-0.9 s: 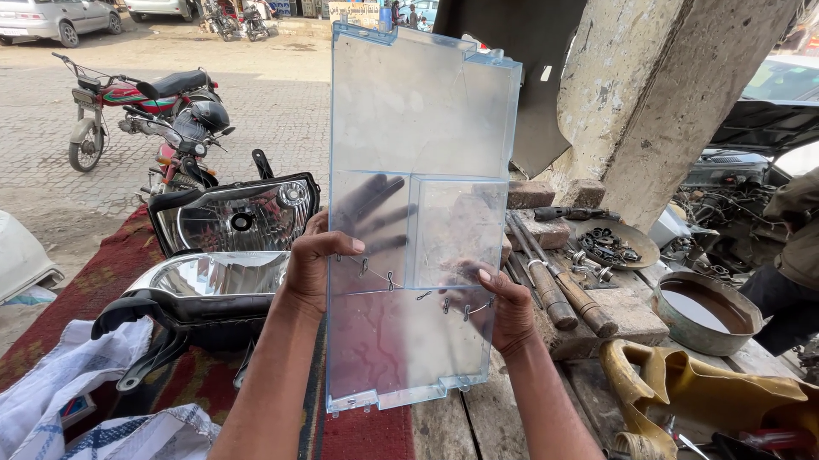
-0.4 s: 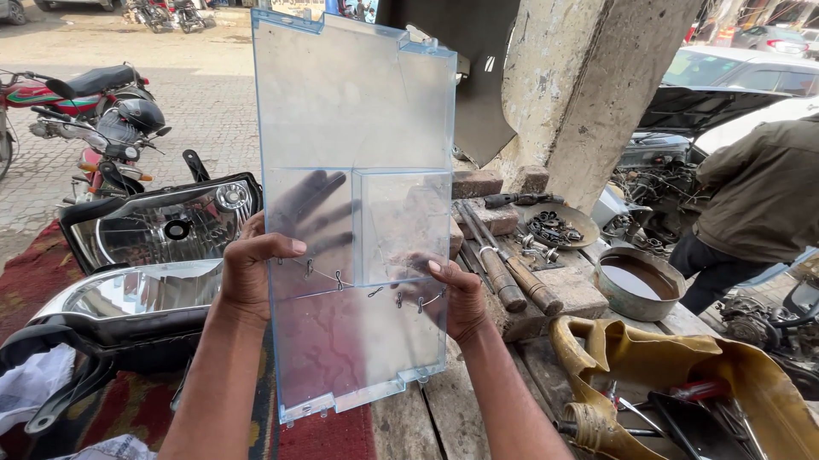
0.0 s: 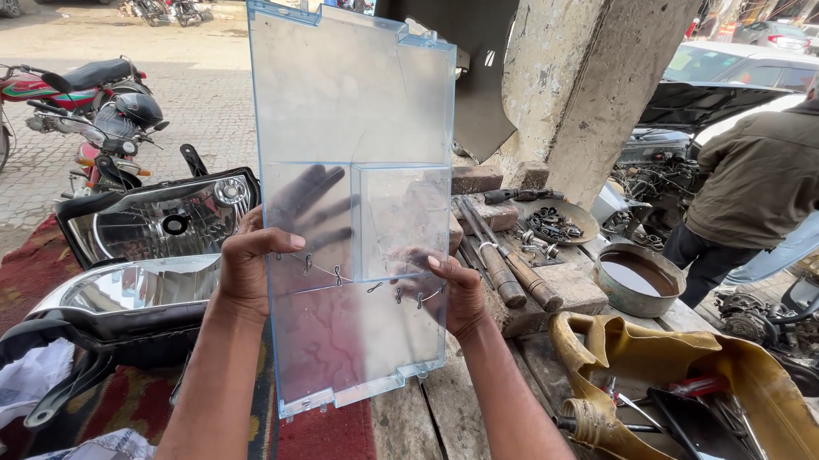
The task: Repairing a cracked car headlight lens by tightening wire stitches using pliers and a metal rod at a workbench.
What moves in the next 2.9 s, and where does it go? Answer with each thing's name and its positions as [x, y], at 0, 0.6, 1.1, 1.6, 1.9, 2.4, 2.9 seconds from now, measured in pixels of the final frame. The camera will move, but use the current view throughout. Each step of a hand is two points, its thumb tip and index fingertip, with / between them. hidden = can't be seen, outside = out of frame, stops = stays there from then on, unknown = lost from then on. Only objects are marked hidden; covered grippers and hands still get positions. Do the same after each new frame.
translucent plastic panel with wire stitches: [354, 211] [357, 208] [355, 205] [361, 224] [407, 190] [407, 189] [367, 175]
left hand: [309, 240]/[335, 165] [309, 249]/[333, 179] [318, 244]/[327, 194] [304, 218]/[310, 183] [117, 175]/[212, 150] [286, 219]/[318, 189] [276, 219]/[286, 173]
right hand: [429, 265]/[412, 255] [429, 265]/[413, 255] [429, 261]/[415, 254] [424, 194]/[421, 210] [429, 107]/[430, 106] [387, 132]/[372, 123] unknown

